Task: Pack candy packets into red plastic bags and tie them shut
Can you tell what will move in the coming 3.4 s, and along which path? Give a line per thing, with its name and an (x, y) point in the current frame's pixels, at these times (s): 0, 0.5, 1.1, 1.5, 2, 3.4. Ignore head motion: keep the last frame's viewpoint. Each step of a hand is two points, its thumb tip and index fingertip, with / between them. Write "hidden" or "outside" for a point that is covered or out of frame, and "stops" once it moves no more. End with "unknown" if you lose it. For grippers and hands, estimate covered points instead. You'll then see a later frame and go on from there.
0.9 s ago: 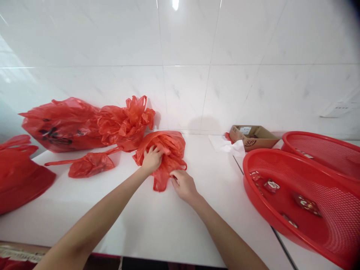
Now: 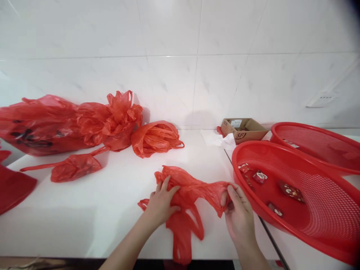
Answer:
red plastic bag: (197, 191) (191, 189) (183, 181) (185, 184) (177, 191) (198, 237)
red plastic bag: (179, 221) (150, 134) (158, 141) (159, 154) stops
left hand: (174, 203)/(178, 184) (152, 143)/(149, 130) (164, 144)/(159, 135) (189, 199)/(189, 201) (144, 186)/(150, 187) (158, 206)/(165, 183)
right hand: (230, 187)/(227, 194) (233, 209)/(229, 210) (214, 207)/(208, 210) (215, 210)/(202, 205) (255, 212)/(253, 195) unknown

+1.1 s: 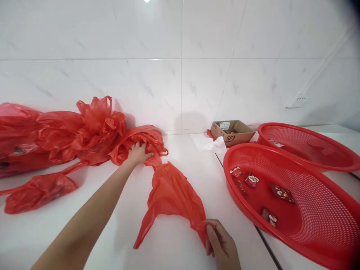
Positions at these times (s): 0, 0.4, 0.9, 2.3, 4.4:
red plastic bag: (173, 195) (175, 201) (167, 208) outside (202, 251)
red plastic bag: (145, 150) (140, 171) stops
red and white candy packets: (245, 177) (245, 177) (245, 177) hidden (180, 250)
dark red and gold candy packet: (282, 194) (282, 194) (282, 194) hidden (247, 191)
left hand: (152, 152)/(146, 142) (180, 218)/(181, 220) (126, 208)/(135, 208) (136, 246)/(149, 207) (159, 244)/(153, 206)
right hand: (209, 224)/(202, 227) (210, 232)/(196, 224) (254, 238)/(250, 214) unknown

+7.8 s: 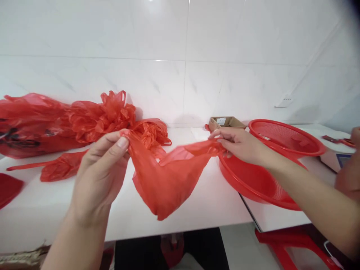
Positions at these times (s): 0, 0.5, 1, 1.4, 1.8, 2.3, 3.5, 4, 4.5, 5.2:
red plastic bag: (168, 180) (167, 192) (168, 187) (177, 183) (171, 180) (159, 185) (162, 184) (168, 176) (167, 181) (170, 177)
left hand: (125, 137)/(125, 133) (128, 175)/(131, 170) (106, 166)/(113, 162) (139, 165)/(129, 138) (130, 161)/(117, 141) (123, 159)/(108, 140) (165, 152)/(161, 166) (152, 162)/(168, 154) (162, 157)/(166, 160) (163, 157)/(164, 161)
right hand: (218, 143)/(208, 144) (195, 176)/(188, 177) (182, 146)/(200, 151) (194, 119)/(206, 133) (200, 147)/(216, 154) (195, 171)/(182, 177) (164, 164)/(161, 162) (169, 154)/(164, 156) (179, 149)/(174, 148) (176, 159)/(176, 160)

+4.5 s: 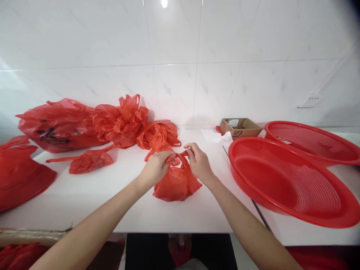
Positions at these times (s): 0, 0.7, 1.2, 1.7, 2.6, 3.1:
red plastic bag: (177, 181) (179, 177) (180, 174) (181, 173) (183, 174) (147, 169)
left hand: (172, 157)/(176, 160) (173, 157)/(173, 161) (176, 164)/(173, 162) (171, 164)/(167, 161) (167, 165)/(168, 159) (146, 170)/(147, 173)
right hand: (188, 150)/(184, 149) (185, 160)/(185, 161) (188, 160)/(189, 162) (195, 159)/(193, 157) (201, 157)/(200, 157) (198, 156)/(198, 158)

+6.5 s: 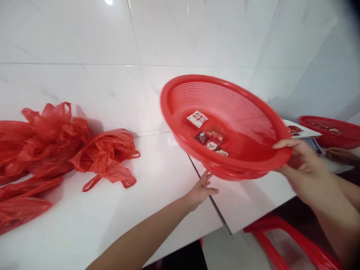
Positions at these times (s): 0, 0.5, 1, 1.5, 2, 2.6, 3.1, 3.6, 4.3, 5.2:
red plastic bag: (112, 172) (112, 172) (112, 172) (112, 168) (134, 194) (124, 207) (125, 217) (125, 208) (147, 242) (158, 218)
red plastic colander basket: (239, 175) (232, 149) stops
red plastic colander basket: (225, 126) (204, 168) stops
red and white lettered candy packet: (197, 119) (197, 119) (197, 119) (197, 119) (197, 119) (197, 119) (197, 119) (197, 119) (187, 166) (157, 204)
left hand: (220, 194)/(212, 171) (145, 195)/(148, 190) (98, 187)/(97, 180) (102, 182)/(105, 177) (126, 200)/(120, 182) (90, 212)/(91, 209) (93, 227)/(103, 213) (71, 229)/(82, 197) (105, 217)/(112, 203) (123, 215)/(123, 195)
right hand: (265, 159)/(272, 148) (231, 195)/(233, 186) unknown

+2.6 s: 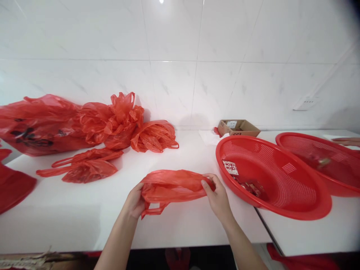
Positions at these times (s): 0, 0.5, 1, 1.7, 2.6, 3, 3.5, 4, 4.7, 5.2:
red plastic bag: (174, 187) (173, 196) (174, 189) (196, 223) (204, 206) (205, 205) (203, 206) (203, 207) (199, 205) (200, 205)
red and white lettered candy packet: (230, 167) (230, 167) (230, 167) (229, 167) (204, 194) stops
dark red candy packets: (242, 184) (242, 184) (242, 184) (242, 184) hidden hidden (241, 168) (237, 157) (182, 211) (182, 211)
left hand: (151, 183)/(150, 181) (158, 196)/(162, 187) (137, 191)/(142, 169) (167, 191)/(166, 181) (177, 194)/(174, 177) (174, 202)/(173, 184) (166, 208)/(162, 188) (168, 207)/(156, 186) (164, 200)/(159, 185) (163, 200)/(157, 185)
right hand: (205, 180)/(204, 177) (196, 183)/(186, 178) (209, 200)/(190, 184) (231, 175)/(225, 166) (227, 172)/(215, 168) (237, 185)/(232, 180) (240, 173)/(239, 169) (236, 160)/(238, 154) (254, 193)/(243, 178) (257, 194)/(252, 187)

